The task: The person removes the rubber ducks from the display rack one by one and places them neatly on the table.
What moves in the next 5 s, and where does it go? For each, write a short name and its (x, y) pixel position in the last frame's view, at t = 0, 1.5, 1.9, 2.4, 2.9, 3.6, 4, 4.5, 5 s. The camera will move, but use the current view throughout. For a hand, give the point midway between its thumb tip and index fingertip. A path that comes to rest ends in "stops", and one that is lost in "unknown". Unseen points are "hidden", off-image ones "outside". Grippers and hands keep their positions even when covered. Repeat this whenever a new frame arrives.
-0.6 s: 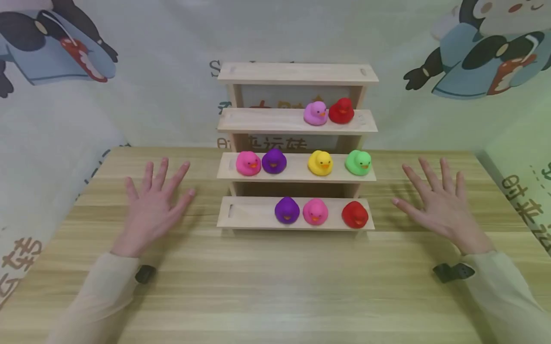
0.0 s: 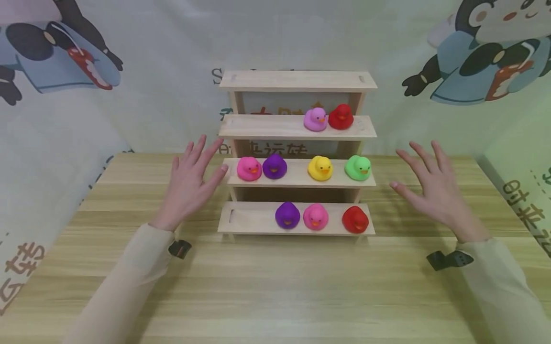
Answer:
red rubber duck: (341, 118) (341, 118) (341, 118) (341, 120) (344, 123) (364, 122) (377, 120) (390, 126) (393, 142)
left hand: (221, 156) (232, 124) stops
right hand: (379, 168) (342, 126) (341, 115) (332, 119) (332, 121) (351, 118) (364, 117) (377, 122) (380, 138)

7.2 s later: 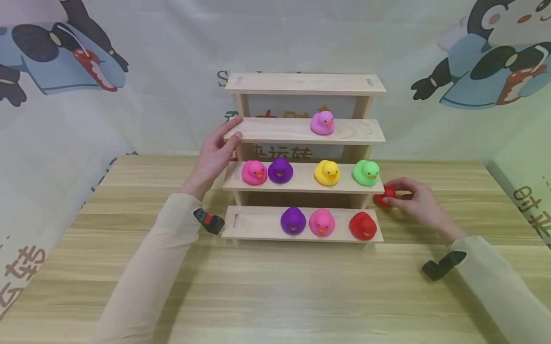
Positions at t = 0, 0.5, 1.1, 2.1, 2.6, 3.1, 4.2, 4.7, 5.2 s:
right hand: (370, 191) (371, 194) (376, 186) (380, 154) (371, 138) (353, 124) (316, 122) (319, 121) (325, 122)

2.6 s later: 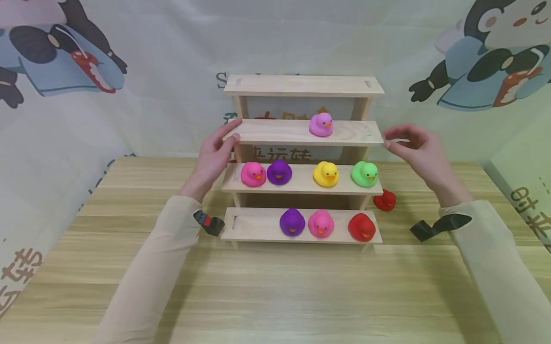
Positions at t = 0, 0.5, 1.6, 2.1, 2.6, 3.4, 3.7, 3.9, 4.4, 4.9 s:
light purple rubber duck: (321, 124) (321, 124) (321, 125) (325, 124) (329, 125) (356, 131) (369, 129) (382, 128) (402, 138) (419, 153)
left hand: (236, 129) (236, 130) (236, 130) (237, 130) (237, 130) (236, 130) (236, 130) (236, 131) (232, 131) (220, 144)
right hand: (369, 140) (352, 125) (314, 123) (318, 123) (323, 124) (348, 129) (360, 128) (372, 126) (390, 136) (406, 153)

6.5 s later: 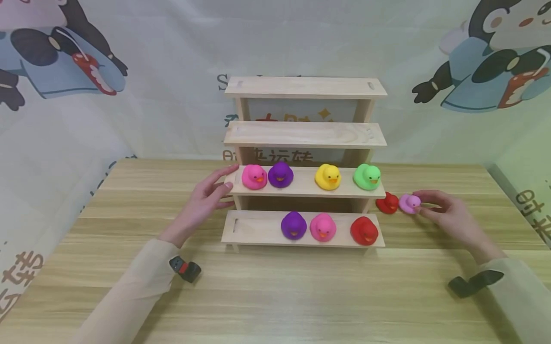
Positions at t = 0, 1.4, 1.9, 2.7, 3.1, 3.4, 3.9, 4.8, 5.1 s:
green rubber duck: (367, 177) (367, 177) (367, 177) (367, 177) (365, 177) (365, 179) (380, 176) (412, 182) (422, 186)
right hand: (399, 200) (398, 193) (390, 179) (364, 175) (355, 176) (356, 174) (370, 171) (399, 177) (407, 183)

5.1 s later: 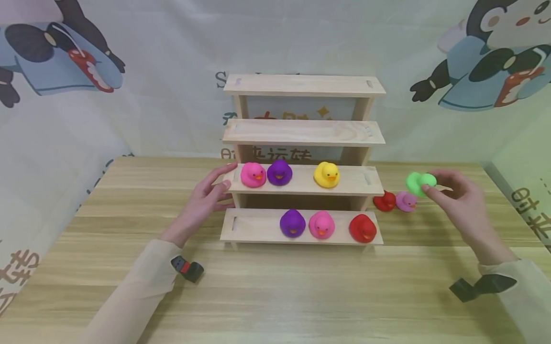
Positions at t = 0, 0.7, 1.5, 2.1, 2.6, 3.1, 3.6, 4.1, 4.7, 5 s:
green rubber duck: (420, 184) (432, 192) (431, 196) (429, 198) (427, 199) stops
right hand: (405, 181) (418, 188) (417, 191) (414, 191) (410, 194) (410, 196) (409, 188) (398, 181) (382, 169) (364, 165)

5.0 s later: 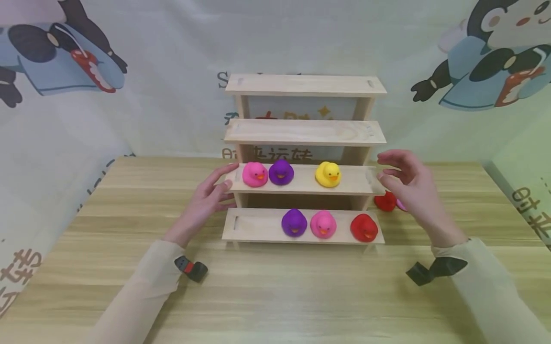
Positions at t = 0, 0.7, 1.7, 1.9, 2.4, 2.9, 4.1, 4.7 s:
yellow rubber duck: (328, 174) (328, 174) (348, 180) (367, 177) (394, 181) (410, 189) (394, 222) (393, 222)
right hand: (365, 165) (326, 170) (341, 176) (358, 174) (384, 177) (399, 184) (384, 215) (383, 217)

